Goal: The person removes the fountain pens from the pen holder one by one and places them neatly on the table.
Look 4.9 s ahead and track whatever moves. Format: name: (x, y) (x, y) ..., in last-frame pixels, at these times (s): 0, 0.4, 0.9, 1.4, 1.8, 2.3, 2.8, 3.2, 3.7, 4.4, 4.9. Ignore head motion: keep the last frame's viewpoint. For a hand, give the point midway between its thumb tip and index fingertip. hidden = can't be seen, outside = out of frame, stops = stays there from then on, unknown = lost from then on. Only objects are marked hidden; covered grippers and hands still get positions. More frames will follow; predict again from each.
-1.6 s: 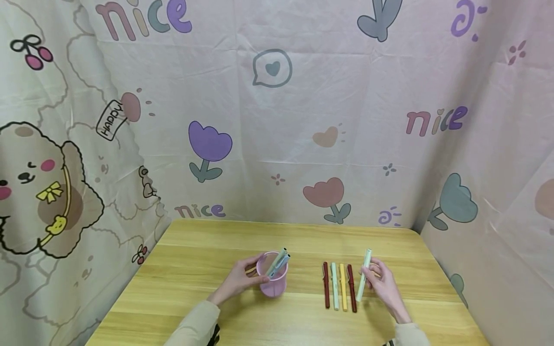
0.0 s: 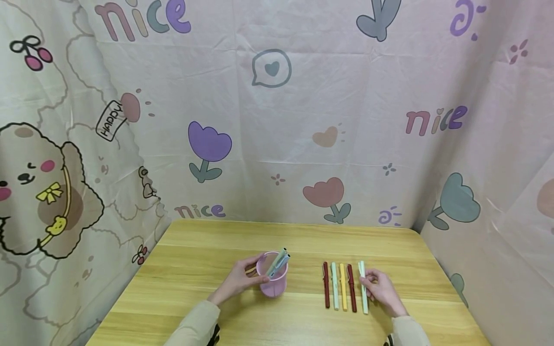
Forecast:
right hand: (358, 282) (356, 285) (355, 285) (356, 285) (356, 284) (356, 283) (356, 283) (356, 283) (356, 283) (358, 279) (342, 270)

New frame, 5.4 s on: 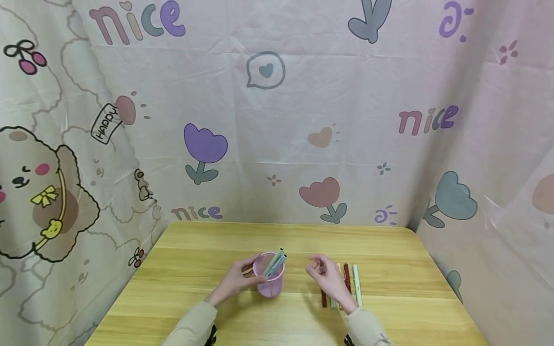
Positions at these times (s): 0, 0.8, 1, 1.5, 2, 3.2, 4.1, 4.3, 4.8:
light blue fountain pen: (276, 267) (276, 267) (276, 267) (276, 267) (276, 268) (282, 266) (290, 263) (295, 261) (308, 257)
right hand: (303, 267) (280, 262) (278, 262) (276, 264) (275, 265) (283, 262) (295, 255) (300, 253) (310, 252)

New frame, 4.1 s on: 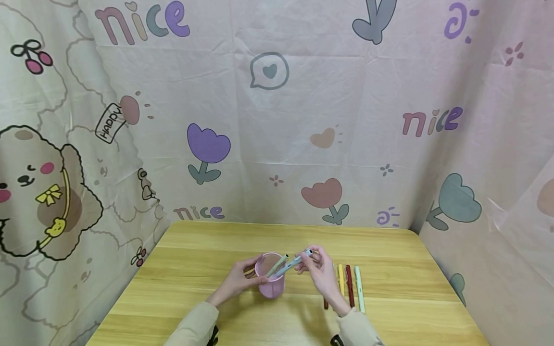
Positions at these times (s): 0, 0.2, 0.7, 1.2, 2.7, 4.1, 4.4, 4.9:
light blue fountain pen: (293, 263) (297, 261) (311, 257) (325, 257) (363, 273) (371, 286) stops
right hand: (297, 256) (303, 254) (313, 253) (321, 259) (357, 263) (365, 281) stops

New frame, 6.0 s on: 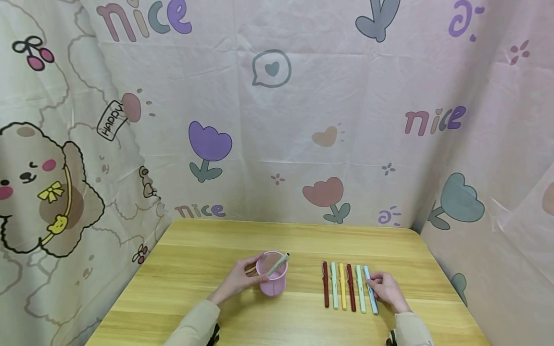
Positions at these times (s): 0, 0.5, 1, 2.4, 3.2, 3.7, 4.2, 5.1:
right hand: (366, 285) (366, 285) (366, 284) (365, 276) (337, 267) (309, 264) (287, 261) (275, 264)

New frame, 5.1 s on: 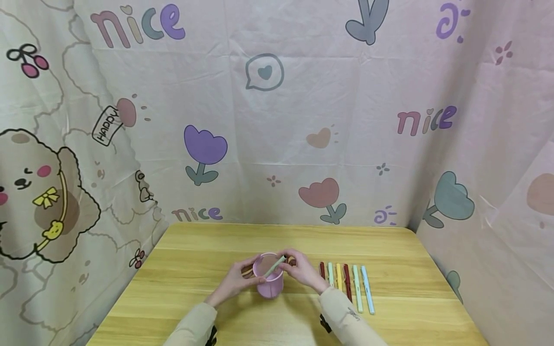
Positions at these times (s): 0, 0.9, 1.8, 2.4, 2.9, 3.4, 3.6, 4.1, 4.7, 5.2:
pale green fountain pen: (274, 266) (279, 266) (288, 263) (302, 260) (313, 258) (332, 258) (340, 260) (357, 264) (372, 271) (380, 277)
right hand: (272, 265) (279, 264) (294, 258) (308, 254) (314, 256) (330, 252) (337, 250) (356, 250) (368, 259) (371, 269)

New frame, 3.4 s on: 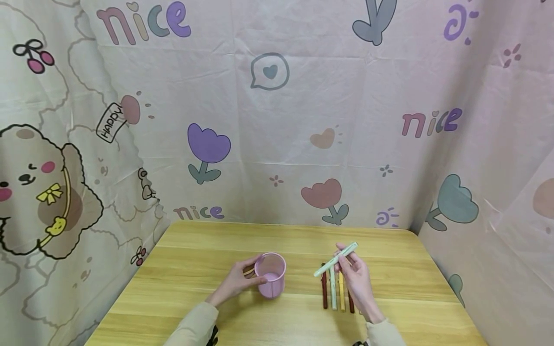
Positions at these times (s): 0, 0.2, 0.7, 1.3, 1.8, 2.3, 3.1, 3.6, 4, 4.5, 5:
pale green fountain pen: (335, 259) (343, 261) (360, 265) (375, 273) (382, 279) (384, 285) (381, 292) stops
right hand: (333, 253) (340, 251) (359, 251) (370, 261) (374, 271) (377, 278) (375, 286) stops

